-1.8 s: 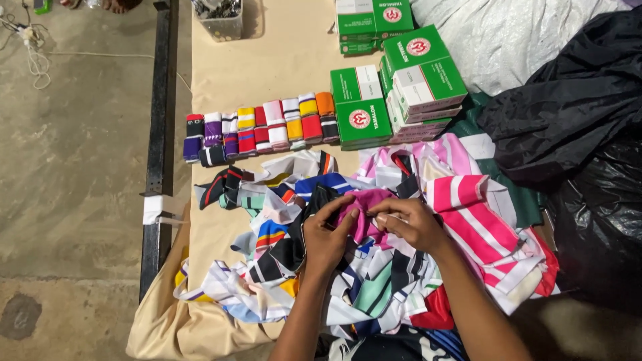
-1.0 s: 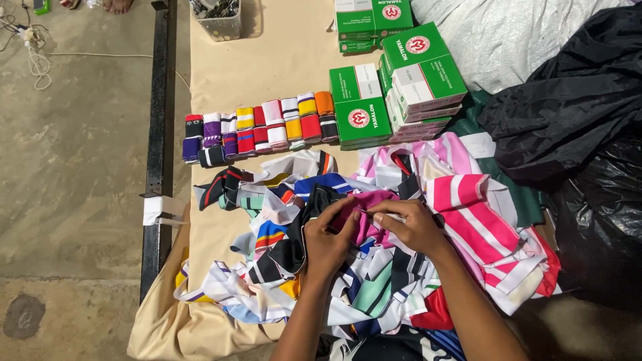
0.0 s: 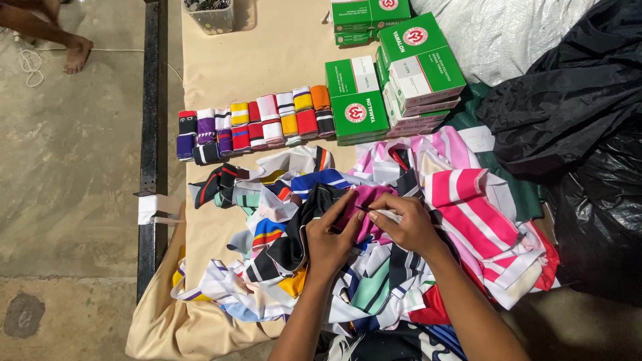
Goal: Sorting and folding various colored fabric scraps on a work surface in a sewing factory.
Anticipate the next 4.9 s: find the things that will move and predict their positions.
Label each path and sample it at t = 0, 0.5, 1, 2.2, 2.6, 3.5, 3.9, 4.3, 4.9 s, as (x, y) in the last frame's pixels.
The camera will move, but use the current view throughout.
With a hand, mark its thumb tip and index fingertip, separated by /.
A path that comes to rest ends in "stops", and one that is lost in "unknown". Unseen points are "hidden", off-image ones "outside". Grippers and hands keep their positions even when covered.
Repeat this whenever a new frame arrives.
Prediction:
black and magenta fabric piece: (339, 203) (339, 202) (339, 203) (347, 209) (347, 209) (350, 194) (342, 194) (336, 189) (332, 194)
small white-handled seam ripper: (367, 211) (367, 210) (369, 211) (393, 204) (397, 206) (414, 203) (403, 205) (404, 198) (396, 200)
left hand: (363, 213)/(356, 187) (364, 212)/(355, 187) (365, 212)/(355, 187) (364, 214)/(352, 187) (350, 207)/(348, 194) (354, 213)/(331, 169) (359, 209)/(361, 195) (351, 215)/(346, 190) (353, 212)/(351, 198)
right hand: (370, 211)/(369, 213) (370, 212)/(367, 213) (370, 212)/(369, 214) (370, 206)/(371, 189) (376, 208)/(376, 205) (393, 198)/(392, 195) (382, 206)/(390, 204) (383, 201)/(390, 194) (373, 201)/(376, 192)

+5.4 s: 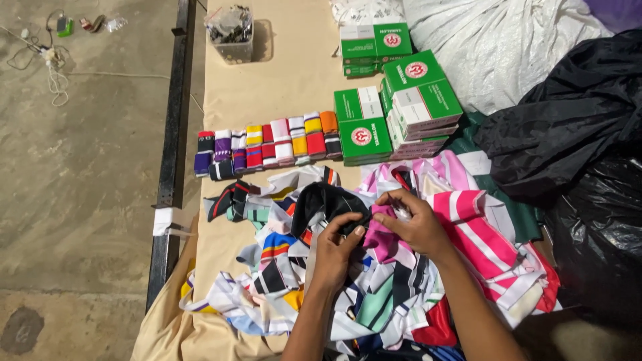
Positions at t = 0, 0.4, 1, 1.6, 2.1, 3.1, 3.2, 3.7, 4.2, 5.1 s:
small white-handled seam ripper: (400, 212) (403, 211) (387, 232) (389, 229) (391, 230) (382, 226) (381, 227) (382, 225) (382, 226) (391, 229)
left hand: (364, 225)/(361, 212) (371, 226)/(363, 212) (369, 229)/(359, 209) (371, 230)/(364, 210) (374, 232)/(365, 208) (378, 235)/(362, 207) (377, 235)/(362, 207) (376, 235)/(361, 207) (377, 233)/(361, 205) (363, 224)/(358, 203)
right hand: (374, 217)/(376, 202) (384, 212)/(380, 199) (389, 234)/(373, 227) (387, 230)/(371, 223) (387, 232)/(375, 230) (386, 226)/(374, 225) (387, 226)/(374, 225) (386, 225)/(373, 225) (387, 225)/(374, 226) (388, 230)/(375, 226)

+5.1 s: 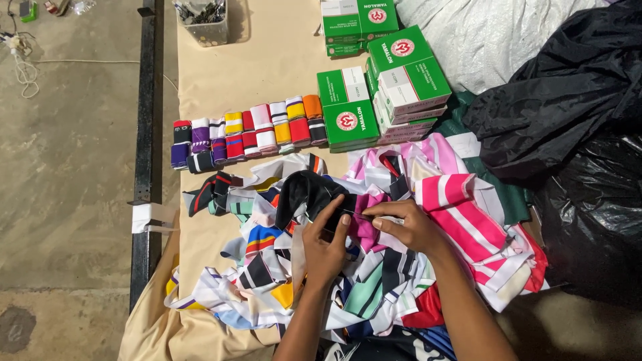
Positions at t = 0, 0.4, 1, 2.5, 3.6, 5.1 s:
small white-handled seam ripper: (378, 219) (387, 212) (397, 203) (384, 220) (376, 221) (361, 215)
left hand: (348, 216)/(342, 194) (346, 216)/(340, 203) (344, 221)/(353, 208) (348, 217)/(348, 205) (347, 214)/(342, 201) (351, 220)/(338, 196)
right hand: (374, 221)/(362, 216) (386, 214)/(367, 209) (377, 200)/(377, 208) (381, 226)/(361, 214) (366, 228)/(350, 214) (366, 215)/(354, 214)

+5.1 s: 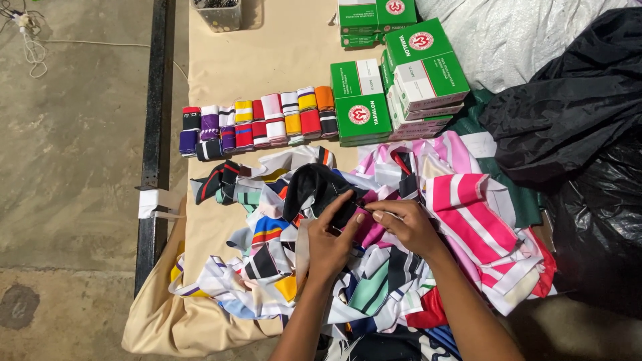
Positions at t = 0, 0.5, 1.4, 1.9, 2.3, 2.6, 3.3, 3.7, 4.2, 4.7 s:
small white-handled seam ripper: (371, 211) (367, 210) (367, 209) (380, 209) (381, 212) (382, 214) (389, 208) (390, 210) (387, 206) (379, 213)
left hand: (361, 215)/(350, 189) (366, 216)/(351, 186) (363, 213)/(342, 180) (347, 208)/(346, 192) (360, 214)/(349, 195) (356, 212)/(351, 204) (355, 210)/(343, 189) (355, 210)/(354, 197) (354, 209)/(350, 195) (353, 208)/(342, 185)
right hand: (377, 211)/(364, 209) (373, 209)/(360, 208) (372, 209)/(358, 206) (380, 212)/(366, 208) (384, 214)/(367, 212) (383, 215)/(367, 214) (390, 212)/(373, 200) (391, 212)/(373, 200) (387, 205)/(371, 196) (373, 218)/(362, 209)

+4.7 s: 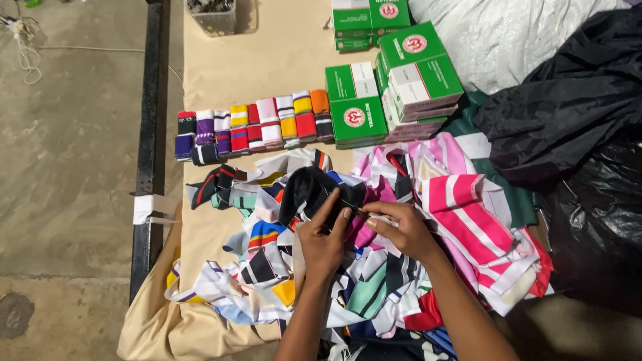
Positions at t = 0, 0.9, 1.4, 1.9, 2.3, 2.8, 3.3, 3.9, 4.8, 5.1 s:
left hand: (348, 211)/(337, 188) (346, 212)/(332, 187) (357, 213)/(345, 187) (355, 213)/(341, 189) (353, 214)/(340, 190) (350, 214)/(335, 190) (348, 213)/(334, 190) (360, 218)/(348, 194) (357, 216)/(343, 191) (354, 214)/(338, 190)
right hand: (369, 221)/(358, 212) (372, 218)/(356, 217) (369, 217)/(370, 232) (371, 216)/(364, 224) (372, 217)/(363, 221) (372, 217)/(358, 217) (369, 215)/(353, 215) (372, 217)/(362, 224) (373, 214)/(362, 220) (369, 215)/(356, 218)

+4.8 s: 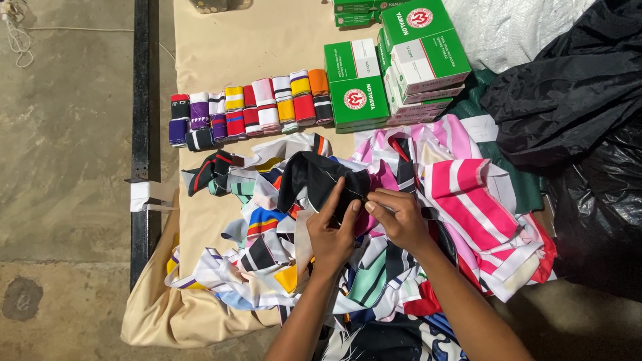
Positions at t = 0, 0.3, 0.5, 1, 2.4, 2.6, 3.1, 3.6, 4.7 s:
right hand: (373, 201)/(361, 207) (368, 201)/(355, 205) (371, 202)/(357, 206) (370, 202)/(369, 218) (371, 201)/(369, 215) (370, 201)/(371, 217) (369, 199)/(376, 220) stops

